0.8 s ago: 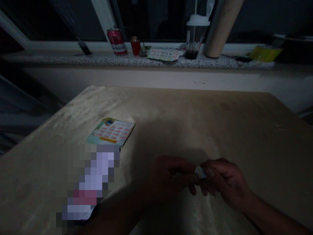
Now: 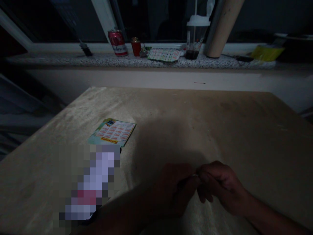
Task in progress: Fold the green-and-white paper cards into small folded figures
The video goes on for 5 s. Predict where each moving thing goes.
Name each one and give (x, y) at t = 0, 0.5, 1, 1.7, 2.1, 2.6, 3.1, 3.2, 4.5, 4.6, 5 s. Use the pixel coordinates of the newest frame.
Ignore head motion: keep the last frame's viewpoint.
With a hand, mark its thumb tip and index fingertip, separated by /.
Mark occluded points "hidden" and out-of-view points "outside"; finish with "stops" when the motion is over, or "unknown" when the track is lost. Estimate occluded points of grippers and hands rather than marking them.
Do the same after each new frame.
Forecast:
small folded printed paper figure: (196, 175) (196, 179) (192, 176) (193, 170) (193, 165) (193, 165) (193, 165) (193, 164) (192, 162) (194, 164) (192, 173)
left hand: (202, 182)/(204, 202) (197, 168)/(198, 193) (196, 167)/(191, 185) (196, 166)/(192, 182) (195, 166)/(192, 180) (193, 164)/(189, 178) (195, 168)/(191, 183) (195, 167)/(193, 184) (194, 166)/(191, 180) (194, 169)/(191, 181) (193, 168)/(190, 185)
right hand: (201, 175)/(205, 199) (199, 175)/(202, 194) (195, 174)/(208, 189) (195, 170)/(203, 184) (195, 168)/(201, 182) (195, 166)/(197, 180) (194, 170)/(198, 184) (194, 168)/(196, 182) (197, 167)/(203, 186) (196, 168)/(204, 187) (194, 174)/(201, 192)

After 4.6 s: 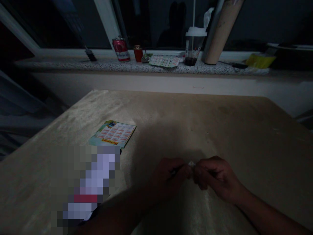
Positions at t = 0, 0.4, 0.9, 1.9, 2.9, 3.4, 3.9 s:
small folded printed paper figure: (192, 165) (191, 173) (190, 173) (192, 167) (190, 162) (192, 162) (191, 158)
left hand: (192, 169)/(190, 182) (191, 168)/(188, 186) (192, 165)/(190, 186) (188, 161)/(185, 180) (187, 165)/(189, 165) (189, 170)/(192, 168) (188, 165)/(187, 167)
right hand: (194, 169)/(202, 188) (193, 175)/(199, 193) (191, 175)/(200, 195) (194, 172)/(201, 186) (196, 163)/(192, 162) (197, 168)/(195, 167) (196, 163)/(200, 165)

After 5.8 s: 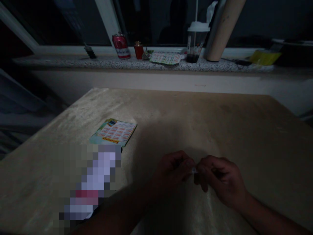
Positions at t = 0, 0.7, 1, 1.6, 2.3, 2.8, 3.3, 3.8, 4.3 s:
small folded printed paper figure: (194, 170) (195, 170) (194, 165) (196, 167) (194, 161) (195, 158) (198, 162) (195, 174) (192, 174)
left hand: (195, 160)/(189, 174) (198, 175)/(197, 191) (195, 167)/(194, 181) (195, 170)/(190, 175) (192, 164)/(187, 168) (192, 164)/(188, 166) (193, 169)/(188, 171) (195, 172)/(193, 173) (193, 173)/(188, 175)
right hand: (198, 167)/(200, 181) (197, 167)/(198, 186) (198, 166)/(199, 183) (197, 171)/(195, 169) (195, 163)/(199, 172) (196, 160)/(200, 167) (193, 164)/(197, 172) (195, 174)/(206, 187) (193, 177)/(203, 188)

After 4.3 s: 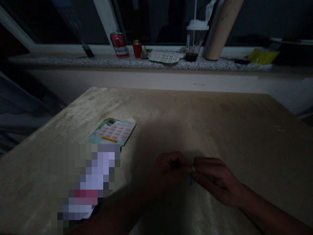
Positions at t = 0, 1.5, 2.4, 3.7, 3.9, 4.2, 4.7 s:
small folded printed paper figure: (192, 172) (193, 169) (195, 155) (199, 152) (198, 153) (195, 153) (195, 155)
left hand: (193, 171)/(188, 174) (191, 164)/(190, 170) (179, 153)/(180, 156) (181, 161)/(198, 155) (189, 159)/(192, 156) (189, 158)/(186, 158) (190, 158)/(171, 160)
right hand: (193, 175)/(203, 186) (193, 165)/(193, 172) (205, 149)/(201, 149) (206, 146)/(205, 149) (203, 149)/(203, 151) (197, 156)/(196, 160) (195, 157)/(197, 169)

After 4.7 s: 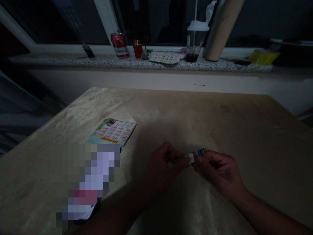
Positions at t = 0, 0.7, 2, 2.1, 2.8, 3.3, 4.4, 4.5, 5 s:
small folded printed paper figure: (195, 156) (191, 158) (194, 160) (194, 159) (194, 162) (193, 162) (192, 162) stops
left hand: (190, 159)/(171, 161) (190, 164)/(178, 159) (194, 167)/(187, 156) (193, 164)/(191, 165) (194, 168)/(191, 173) (191, 166)/(187, 172) (190, 165)/(190, 167) stops
right hand: (195, 158)/(197, 170) (193, 164)/(197, 173) (195, 165)/(196, 174) (194, 165)/(196, 173) (196, 164)/(199, 176) (195, 166)/(195, 173) (194, 165)/(192, 171) stops

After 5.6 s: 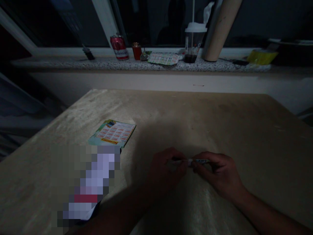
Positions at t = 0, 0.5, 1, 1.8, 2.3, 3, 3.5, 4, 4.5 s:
right hand: (192, 163)/(191, 168) (193, 163)/(193, 168) (193, 160)/(199, 171) (191, 162)/(199, 173) (192, 165)/(200, 175) (194, 164)/(202, 173) (194, 163)/(197, 171) (193, 165)/(193, 173) (193, 164)/(195, 174)

